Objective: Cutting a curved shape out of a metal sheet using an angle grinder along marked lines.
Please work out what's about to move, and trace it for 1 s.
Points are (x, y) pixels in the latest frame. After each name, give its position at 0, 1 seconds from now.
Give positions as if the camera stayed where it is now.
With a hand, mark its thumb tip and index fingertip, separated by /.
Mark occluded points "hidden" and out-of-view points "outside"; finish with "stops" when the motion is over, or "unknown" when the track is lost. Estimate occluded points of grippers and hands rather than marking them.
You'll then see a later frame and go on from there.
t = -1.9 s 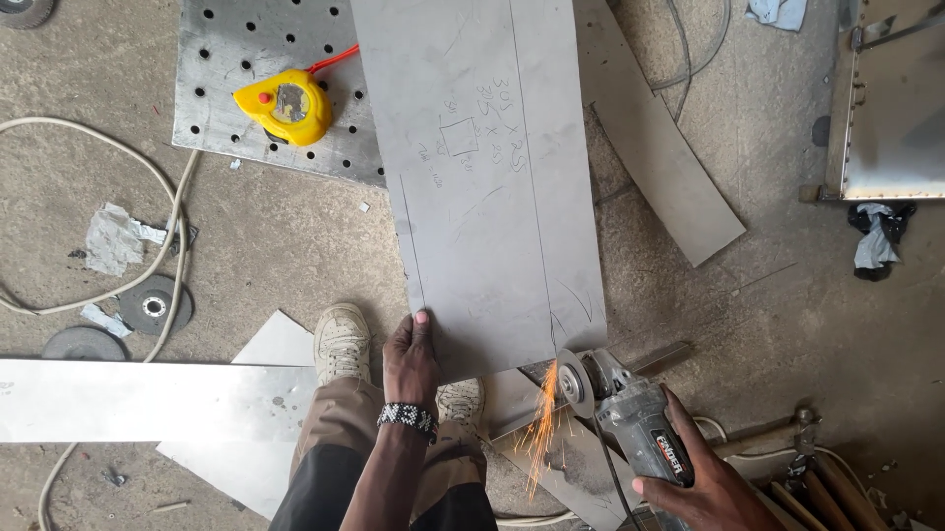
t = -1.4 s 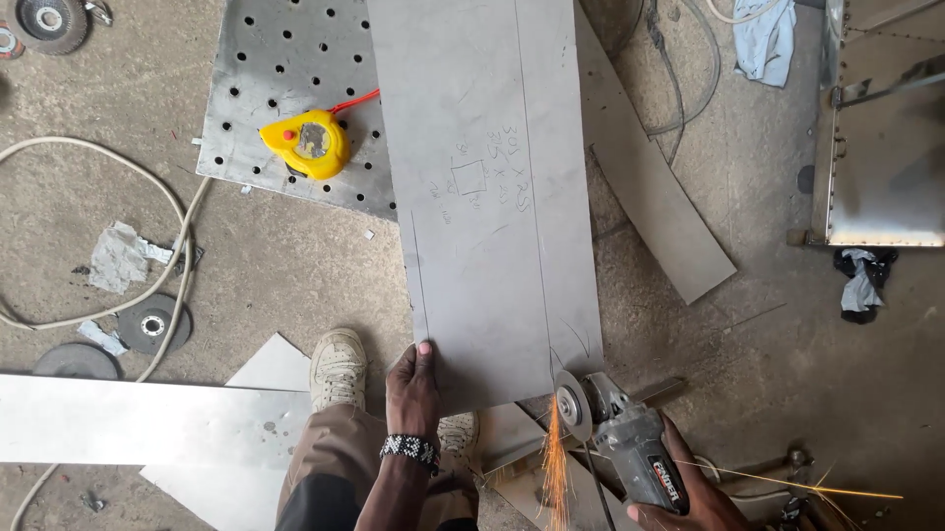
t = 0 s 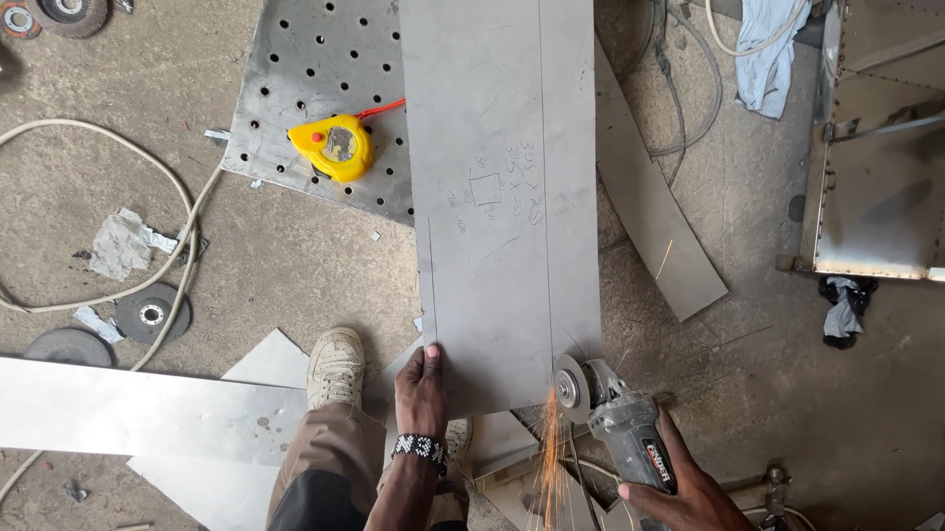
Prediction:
angle grinder: (623, 432) (622, 412)
long marked metal sheet: (503, 204) (503, 182)

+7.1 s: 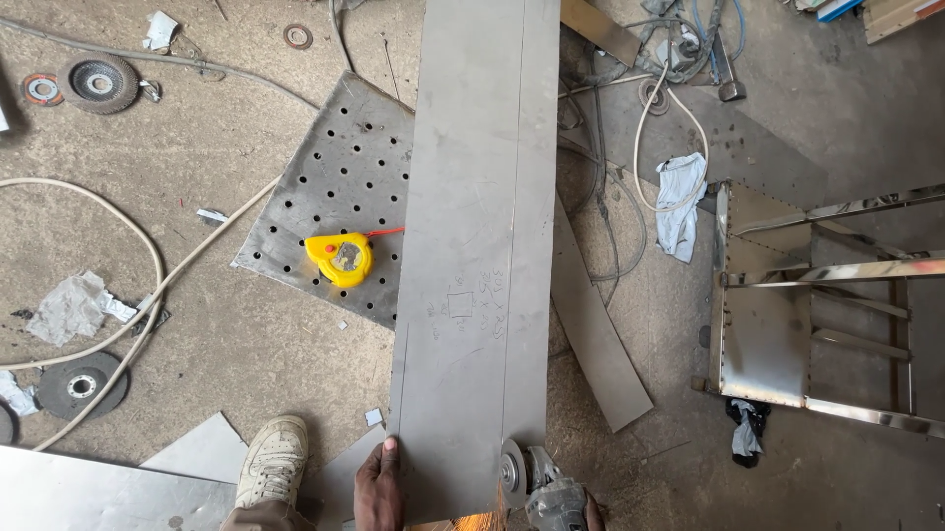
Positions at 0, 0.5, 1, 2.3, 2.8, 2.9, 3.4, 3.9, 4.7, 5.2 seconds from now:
long marked metal sheet: (480, 258) (479, 263) (480, 263) (479, 262) (481, 260) (479, 260) (480, 256) (479, 259) (474, 273) (473, 278)
left hand: (389, 438)/(387, 477) (387, 438)/(399, 472) (388, 439)/(394, 475) (388, 438)/(394, 475) (386, 437)/(394, 473) (386, 442)/(411, 458) (387, 440)/(411, 458) (385, 441)/(401, 442) stops

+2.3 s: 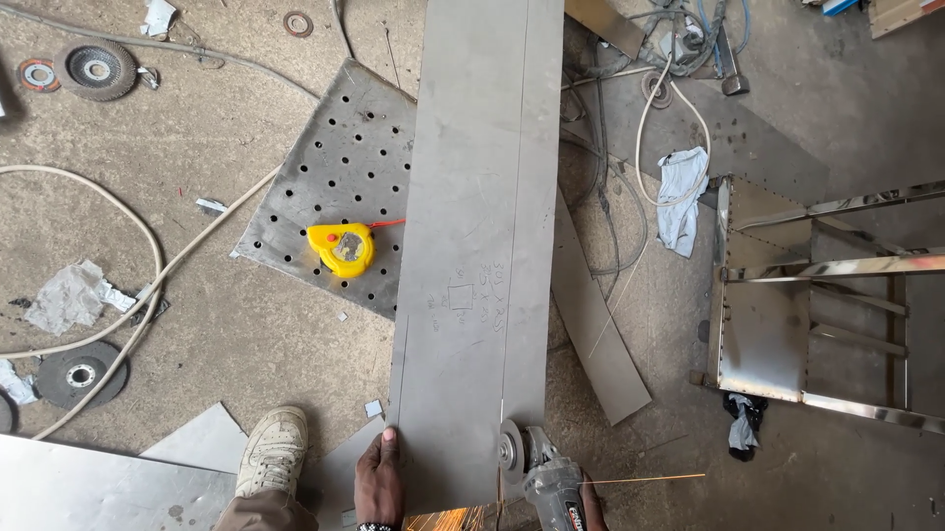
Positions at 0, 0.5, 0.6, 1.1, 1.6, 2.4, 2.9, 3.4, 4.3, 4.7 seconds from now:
angle grinder: hidden hidden hidden (558, 457) (553, 465) (564, 466) (560, 471) (566, 470) (565, 443) (567, 437)
long marked metal sheet: (480, 254) (481, 251) (480, 251) (480, 247) (479, 250) (474, 264) (473, 269) (477, 273) stops
left hand: (387, 428)/(393, 464) (385, 427)/(393, 462) (385, 432)/(410, 448) (386, 430)/(410, 448) (384, 430)/(400, 432) (386, 432)/(392, 434) (387, 432)/(394, 436) (391, 428)/(412, 441) (389, 425)/(412, 446) (390, 426)/(409, 457)

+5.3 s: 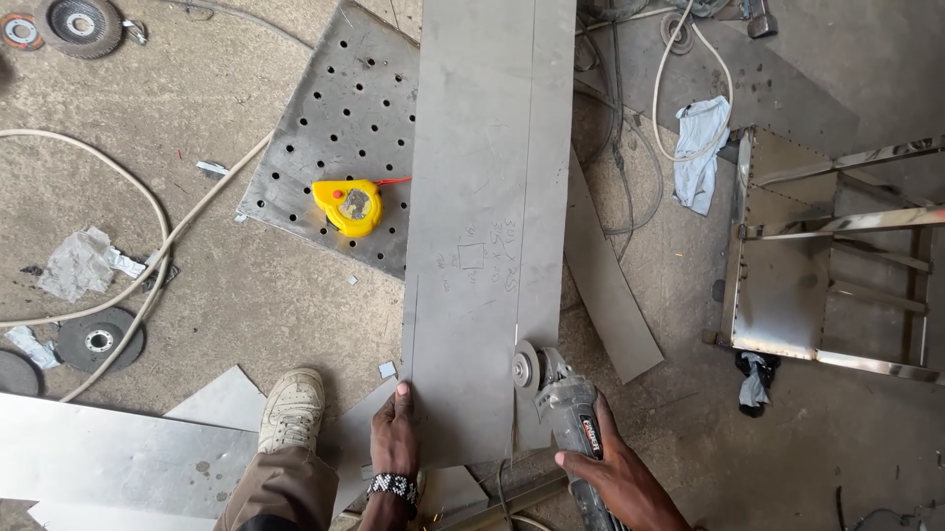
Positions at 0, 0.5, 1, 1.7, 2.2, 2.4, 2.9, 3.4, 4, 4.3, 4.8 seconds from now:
angle grinder: hidden hidden hidden (577, 398) (579, 386) (579, 382) (581, 370) hidden hidden hidden (578, 353)
left hand: (401, 381)/(426, 399) (399, 378)/(425, 407) (400, 379)/(423, 415) (399, 378)/(419, 392) (401, 378)/(416, 420) (401, 379)/(422, 417) (401, 379)/(410, 424) (400, 378)/(405, 424) (399, 378)/(425, 412) (400, 379)/(422, 390) (402, 379)/(427, 407)

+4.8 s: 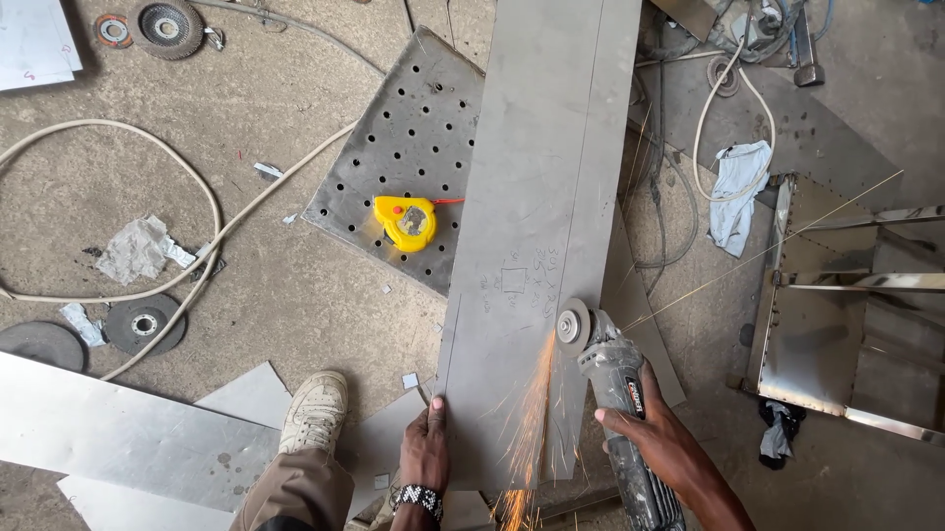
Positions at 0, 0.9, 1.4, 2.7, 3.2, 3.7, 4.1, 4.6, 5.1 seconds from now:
angle grinder: (619, 389) (611, 402) (616, 392) hidden hidden (687, 423) (631, 450) (592, 435) (590, 423)
long marked metal sheet: (536, 245) (536, 247) (538, 245) (528, 170) (579, 179) (587, 202) (584, 229) (583, 230) (578, 234)
left hand: (437, 395)/(456, 426) (438, 394)/(445, 439) (438, 394)/(444, 436) (515, 66)/(476, 42) (568, 35)/(543, 72) (612, 119)/(604, 67) (570, 283)/(581, 238) (571, 272)/(578, 228) (562, 268)/(574, 227)

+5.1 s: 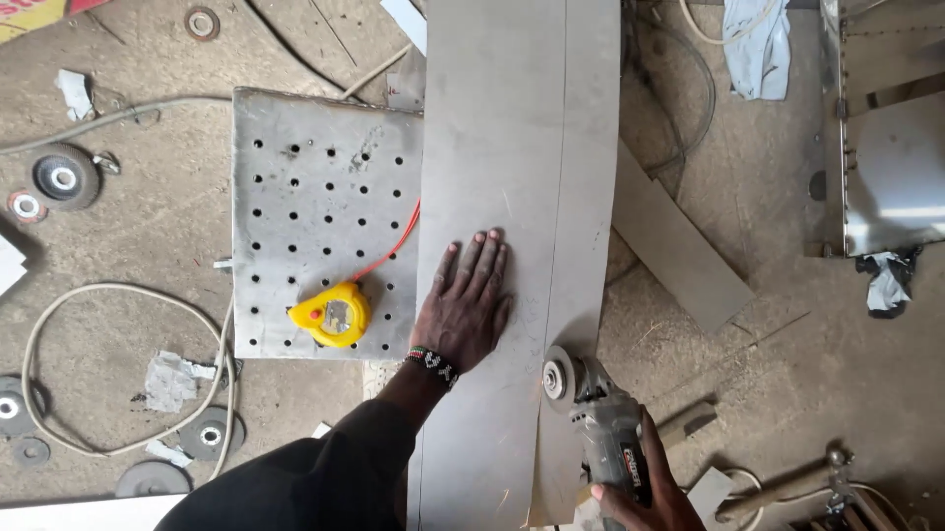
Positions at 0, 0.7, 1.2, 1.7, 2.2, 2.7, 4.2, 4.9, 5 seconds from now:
angle grinder: (608, 431) (606, 434) (609, 425) (609, 415) (606, 420) (607, 419) (612, 397) stops
long marked metal sheet: (512, 251) (510, 245) (508, 241) (509, 238) (509, 231) (509, 234) (509, 228) stops
right hand: (596, 505)/(638, 423) (597, 500)/(643, 416) (604, 489)/(643, 407) (605, 475)/(635, 392) (602, 483)/(644, 402) (601, 481)/(640, 401) (604, 464)/(638, 380) (604, 465)/(649, 390) (602, 462)/(647, 387)

